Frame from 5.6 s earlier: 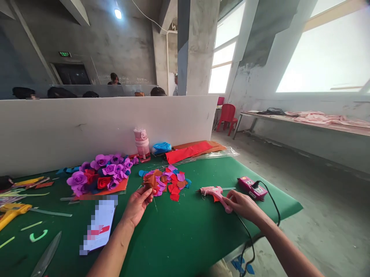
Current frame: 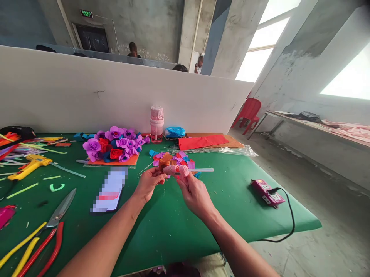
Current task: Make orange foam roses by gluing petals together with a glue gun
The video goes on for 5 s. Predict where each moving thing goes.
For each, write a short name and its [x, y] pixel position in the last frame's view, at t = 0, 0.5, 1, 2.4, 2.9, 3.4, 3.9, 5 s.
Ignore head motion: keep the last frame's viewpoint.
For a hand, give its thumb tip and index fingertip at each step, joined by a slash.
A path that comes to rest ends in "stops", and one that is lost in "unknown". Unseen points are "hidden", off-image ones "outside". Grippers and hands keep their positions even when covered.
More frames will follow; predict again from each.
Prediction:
pink glue gun: [179, 171] [178, 171] [179, 171] [224, 181] [229, 183] stops
left hand: [168, 175]/[166, 171] [168, 177]/[167, 171] [168, 177]/[167, 171] [167, 173]/[165, 168] [163, 170]/[162, 167] stops
right hand: [180, 180]/[178, 175] [179, 180]/[178, 176] [179, 180]/[177, 171] [219, 174]/[220, 178] [168, 169]/[164, 166] [169, 174]/[164, 166] [170, 173]/[167, 164] [171, 166]/[161, 164]

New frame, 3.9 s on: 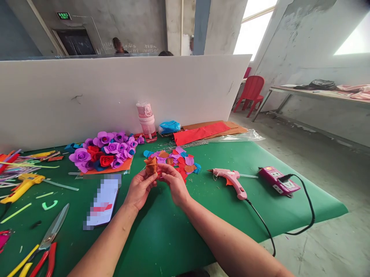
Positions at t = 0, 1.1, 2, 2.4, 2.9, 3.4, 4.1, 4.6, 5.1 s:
left hand: [158, 175]/[157, 168] [156, 173]/[154, 169] [159, 175]/[158, 171] [161, 176]/[158, 175] [149, 170]/[148, 168] [150, 170]/[150, 172] [149, 170]/[148, 170] [152, 172]/[150, 172] [153, 172]/[150, 174]
right hand: [162, 176]/[158, 166] [160, 169]/[152, 167] [158, 170]/[157, 172] [157, 174]/[157, 174] [158, 171]/[162, 173] [155, 174]/[159, 176] [158, 172]/[161, 174] [156, 174]/[158, 177] [155, 174]/[157, 176]

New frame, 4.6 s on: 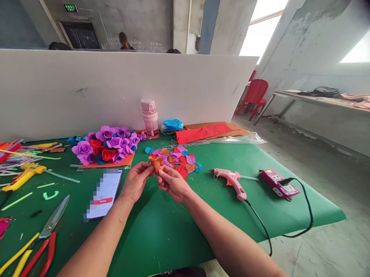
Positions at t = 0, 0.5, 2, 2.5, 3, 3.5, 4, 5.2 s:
orange foam rose: [157, 164] [155, 163] [154, 162] [151, 163] [143, 160] [151, 165] [162, 162] [160, 169]
left hand: [154, 168]/[152, 168] [156, 168]/[152, 169] [158, 168]/[161, 167] [163, 171]/[164, 175] [155, 165]/[160, 167] [157, 169]/[161, 169] [160, 172]/[163, 176] [155, 171]/[159, 169]
right hand: [159, 170]/[160, 173] [157, 170]/[159, 172] [154, 175]/[156, 176] [155, 176]/[153, 174] [157, 174]/[156, 173] [166, 163]/[158, 163] [171, 161]/[163, 159] [168, 163]/[166, 171]

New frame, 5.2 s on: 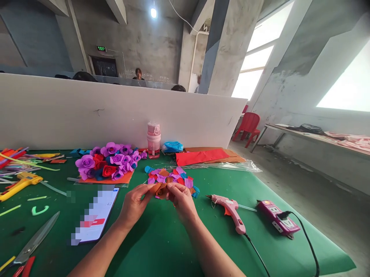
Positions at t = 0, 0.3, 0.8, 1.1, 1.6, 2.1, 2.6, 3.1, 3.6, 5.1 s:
left hand: [155, 191]/[159, 189] [153, 190]/[158, 187] [152, 190]/[159, 186] [152, 190]/[158, 188] [153, 190]/[158, 187] [154, 192]/[160, 188] [157, 195]/[162, 189] [155, 191]/[158, 189] [155, 190]/[157, 189] [154, 191]/[153, 195]
right hand: [169, 184]/[165, 192] [167, 186]/[162, 183] [167, 183]/[165, 187] [167, 186]/[163, 183] [166, 187]/[161, 183] [168, 188]/[160, 183] [164, 187]/[163, 193] [164, 187]/[166, 190] [165, 189]/[164, 190] [165, 186]/[163, 187]

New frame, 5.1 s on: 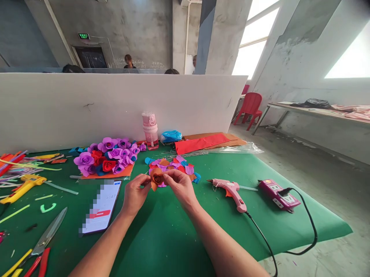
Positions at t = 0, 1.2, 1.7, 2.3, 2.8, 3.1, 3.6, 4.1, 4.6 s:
orange foam rose: [157, 178] [160, 179] [160, 180] [160, 177] [159, 174] [159, 176] [159, 175] [161, 175] [127, 209]
left hand: [153, 181]/[154, 185] [154, 182]/[157, 182] [154, 182]/[156, 184] [156, 182]/[158, 182] [158, 182]/[158, 181] [160, 182]/[159, 184] [160, 182]/[156, 189] [162, 184]/[158, 189] [143, 229]/[150, 221]
right hand: [163, 176]/[162, 177] [164, 174]/[166, 181] [164, 175]/[166, 181] [164, 178]/[163, 176] [167, 179]/[164, 176] [167, 177]/[164, 176] [164, 178]/[164, 178] [167, 178]/[162, 179] [177, 215]/[171, 216]

